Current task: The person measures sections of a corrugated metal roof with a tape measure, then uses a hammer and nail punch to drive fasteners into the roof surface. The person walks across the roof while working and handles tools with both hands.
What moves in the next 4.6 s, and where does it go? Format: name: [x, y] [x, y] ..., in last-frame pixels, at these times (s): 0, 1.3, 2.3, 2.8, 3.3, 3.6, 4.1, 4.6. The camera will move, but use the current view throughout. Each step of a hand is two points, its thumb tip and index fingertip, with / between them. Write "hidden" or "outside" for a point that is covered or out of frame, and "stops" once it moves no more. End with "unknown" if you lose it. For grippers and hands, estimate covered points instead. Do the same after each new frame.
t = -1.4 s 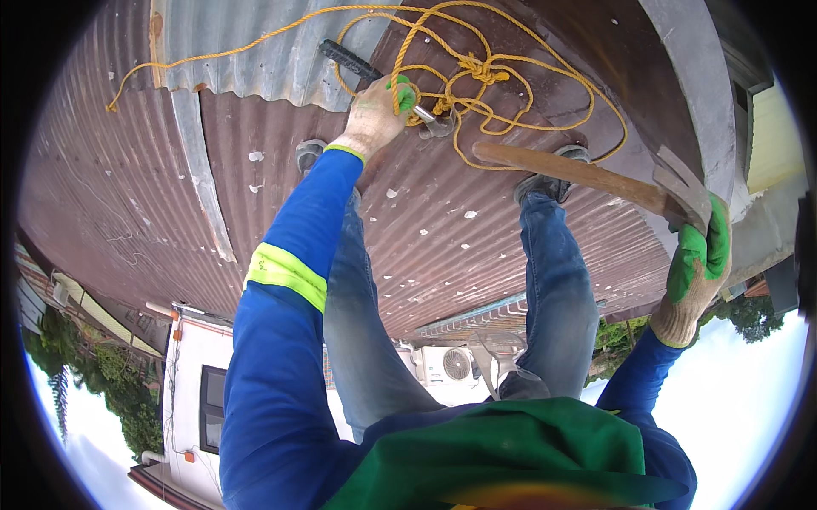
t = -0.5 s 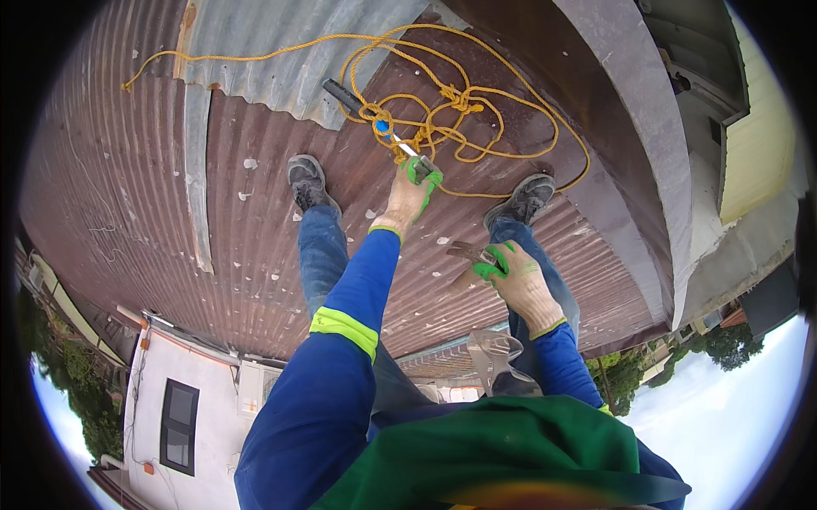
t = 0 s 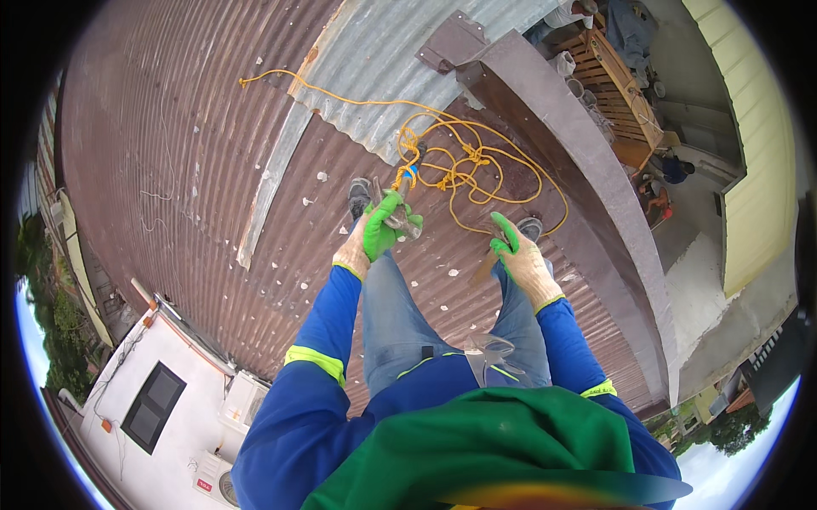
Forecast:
wooden-handled claw hammer: [492, 259] hidden [433, 158] [403, 169] [313, 98] [199, 96] [126, 84] hidden
steel hammer with blue and black grip: [408, 176] [317, 261] [245, 289] [261, 369] [208, 321] [127, 280] [126, 236] [70, 116]
left hand: [393, 198]/[401, 198] [350, 340]/[344, 307] [253, 325]/[256, 305] [269, 369]/[270, 369] [205, 321]/[208, 321] [128, 290]/[131, 291] [127, 232]/[129, 234] [70, 123]/[74, 120]
right hand: [492, 245]/[494, 223] [399, 161]/[396, 192] [424, 138]/[417, 123] [332, 42]/[352, 42] [296, 21]/[303, 31] [193, 33]/[206, 50] [126, 29]/[135, 48] unknown

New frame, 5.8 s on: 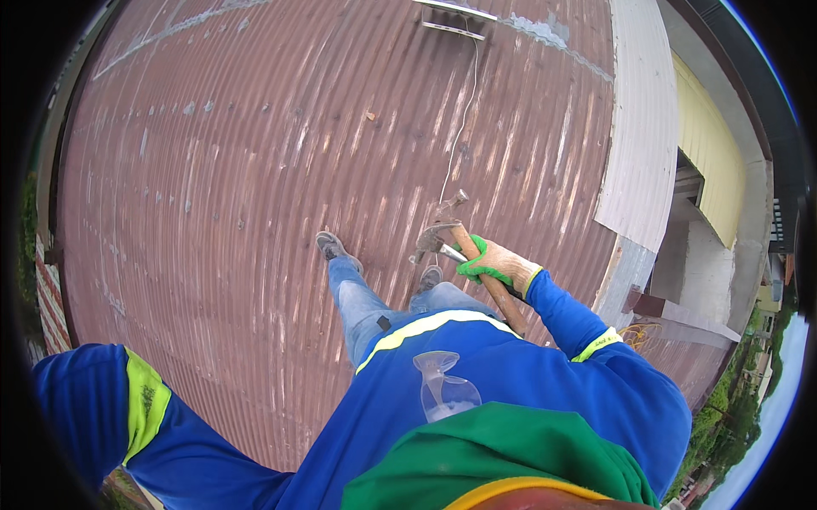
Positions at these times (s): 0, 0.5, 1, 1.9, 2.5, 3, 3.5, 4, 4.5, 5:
wooden-handled claw hammer: [483, 268] [509, 283] [505, 303] [505, 315] [503, 298] [504, 291] [470, 267] [432, 169] [399, 95] [380, 68]
steel hammer with blue and black grip: [462, 260] [498, 285] [491, 295] [496, 314] [494, 301] [496, 296] [457, 269] [424, 171] [395, 97] [371, 73]
right hand: [463, 273]/[460, 256] [493, 289]/[499, 282] [496, 306]/[502, 299] [496, 325]/[502, 321] [492, 311]/[497, 307] [495, 305]/[501, 302] [452, 282]/[464, 280] [407, 226]/[421, 228] [387, 97]/[401, 103] [367, 70]/[381, 79]

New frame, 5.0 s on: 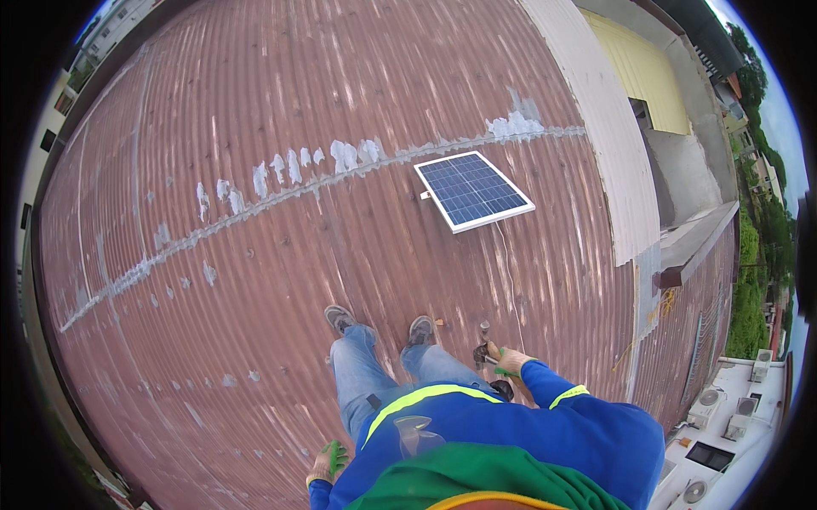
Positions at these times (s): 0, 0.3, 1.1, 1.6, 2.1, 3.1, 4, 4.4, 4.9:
wooden-handled claw hammer: [495, 353] [498, 363] [490, 340] hidden hidden hidden [490, 356] [487, 368] [486, 371]
steel hammer with blue and black grip: [494, 363] [490, 372] [479, 342] hidden hidden hidden [485, 364] [481, 374] [480, 375]
left hand: [332, 440]/[337, 443] [273, 361]/[281, 375] [334, 316]/[338, 331] [340, 321]/[343, 333] [341, 321]/[345, 333] [342, 318]/[346, 329] [326, 319]/[327, 317] [304, 323]/[303, 322] [305, 336]/[304, 336]
right hand: [497, 370]/[501, 360] [495, 381]/[502, 373] [488, 359]/[494, 346] [500, 354]/[504, 341] [498, 347]/[503, 334] [501, 349]/[506, 335] [484, 373]/[493, 367] [482, 372]/[486, 380] [482, 376]/[480, 381]

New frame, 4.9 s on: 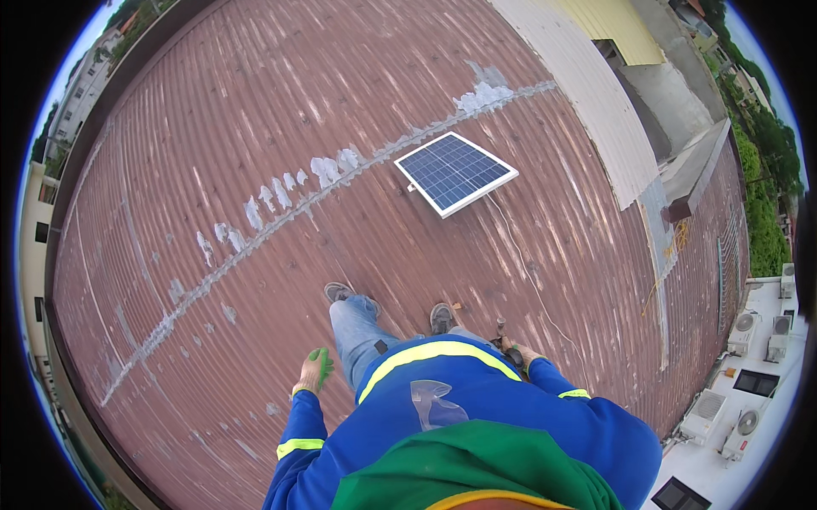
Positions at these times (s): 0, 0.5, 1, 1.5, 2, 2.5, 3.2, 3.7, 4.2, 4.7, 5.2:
wooden-handled claw hammer: [507, 344] [512, 334] [510, 322] [511, 328] [512, 334] [508, 339] [506, 349] [496, 355] [498, 367] [502, 382] [512, 399]
steel hammer with blue and black grip: [502, 349] hidden hidden hidden [504, 335] [502, 342] [498, 349] [489, 357] [490, 370] [495, 384] [505, 398]
left hand: [325, 349]/[325, 350] [339, 350]/[341, 351] [344, 353]/[352, 364] [346, 357]/[354, 364] [344, 359]/[349, 363] [340, 357]/[345, 362] [333, 355]/[338, 360] [323, 349]/[327, 354] [301, 337]/[305, 344] [314, 309]/[312, 313] [310, 302]/[308, 306]
right hand: [503, 350]/[503, 356] [511, 341]/[514, 348] [514, 330]/[519, 344] [512, 331]/[518, 341] [511, 348]/[518, 348] [504, 352]/[502, 354] [503, 363]/[499, 360] [487, 366]/[489, 371] [488, 378]/[494, 381] [496, 391]/[498, 386] [503, 406]/[510, 400]

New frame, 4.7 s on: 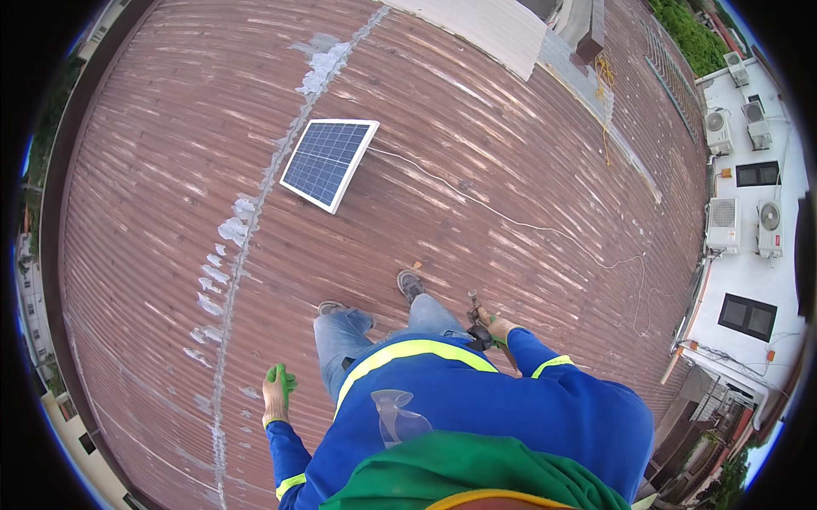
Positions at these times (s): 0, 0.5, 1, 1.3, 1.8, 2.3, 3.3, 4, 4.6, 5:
wooden-handled claw hammer: [488, 321] [504, 334] [522, 314] [546, 256] [574, 158] [517, 80] outside outside outside outside
steel hammer with blue and black grip: [481, 326] [497, 337] [517, 320] [541, 262] [570, 163] [513, 85] outside outside outside outside
left hand: [281, 365]/[284, 367] [282, 355]/[284, 357] [252, 327]/[256, 327] [267, 240]/[268, 242] [312, 210]/[310, 215] [315, 83]/[308, 87] [253, 37]/[248, 51] [277, 8]/[272, 30] outside outside
right hand: [486, 334]/[487, 325] [497, 347]/[504, 335] [516, 342]/[518, 332] [527, 303]/[527, 294] [572, 166]/[572, 161] [513, 81]/[511, 80] outside outside outside outside

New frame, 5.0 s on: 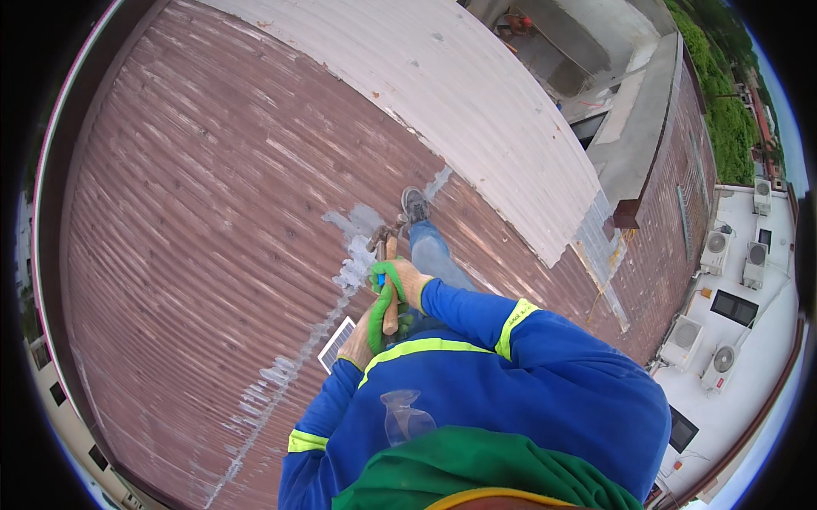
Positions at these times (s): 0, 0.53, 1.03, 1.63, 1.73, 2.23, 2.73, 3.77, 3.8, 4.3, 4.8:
wooden-handled claw hammer: [391, 283] [388, 289] [398, 288] [377, 267] [369, 256] [350, 249] stops
steel hammer with blue and black grip: [382, 279] [380, 287] [386, 288] [367, 266] [361, 253] [354, 255] stops
tape measure with green blade: hidden hidden hidden hidden hidden hidden hidden [417, 310] [418, 313] [351, 361] [355, 313]
left hand: [383, 289]/[401, 301] [401, 301]/[399, 296] [412, 302]/[403, 298] [385, 276]/[376, 274] [375, 264]/[365, 262] [348, 274]/[344, 257] [360, 277]/[344, 269] [427, 313]/[400, 281] [427, 318]/[399, 284] [366, 364]/[354, 347] [360, 315]/[357, 314]
right hand: [371, 271]/[371, 271] [372, 276]/[375, 278] [382, 276]/[383, 277] [405, 269]/[406, 255] [421, 265]/[416, 244] [449, 260]/[437, 241] [494, 262]/[491, 241] [422, 309]/[420, 302] [421, 312]/[420, 305] [471, 212]/[466, 218] [404, 237]/[397, 245]

